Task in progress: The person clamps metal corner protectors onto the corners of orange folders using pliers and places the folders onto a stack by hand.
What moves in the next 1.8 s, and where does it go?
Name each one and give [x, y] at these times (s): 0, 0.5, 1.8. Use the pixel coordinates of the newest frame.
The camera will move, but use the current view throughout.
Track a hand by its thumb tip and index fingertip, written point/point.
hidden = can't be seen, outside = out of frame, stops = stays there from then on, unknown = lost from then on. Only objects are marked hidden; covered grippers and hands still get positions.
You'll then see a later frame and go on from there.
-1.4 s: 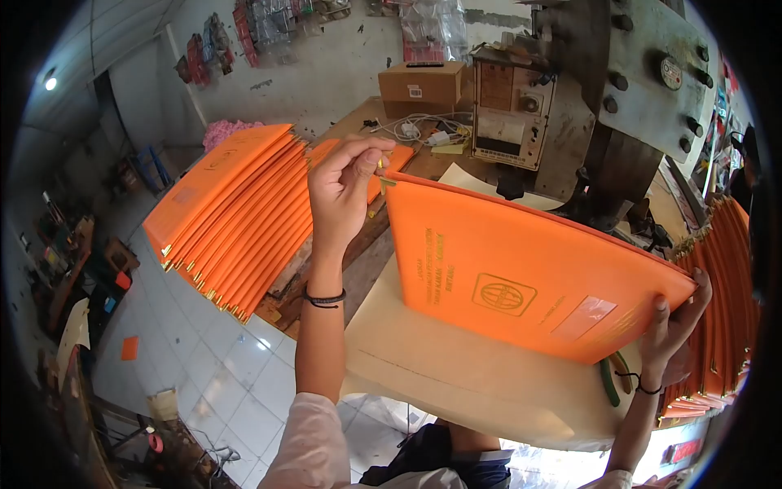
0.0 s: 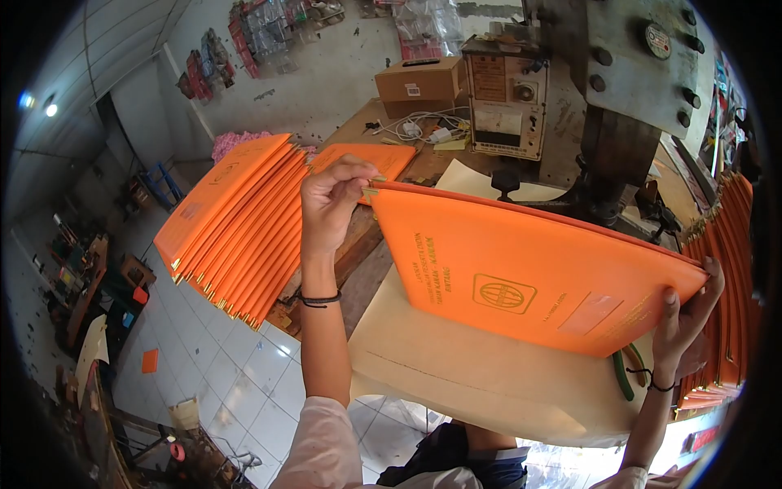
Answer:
orange folder with gold print: [519, 269] [524, 269] [577, 270]
left hand: [363, 180]/[373, 172] [365, 198]/[374, 177] [355, 202]/[359, 160]
right hand: [672, 295]/[707, 257] [671, 293]/[709, 257] [699, 271]/[703, 262]

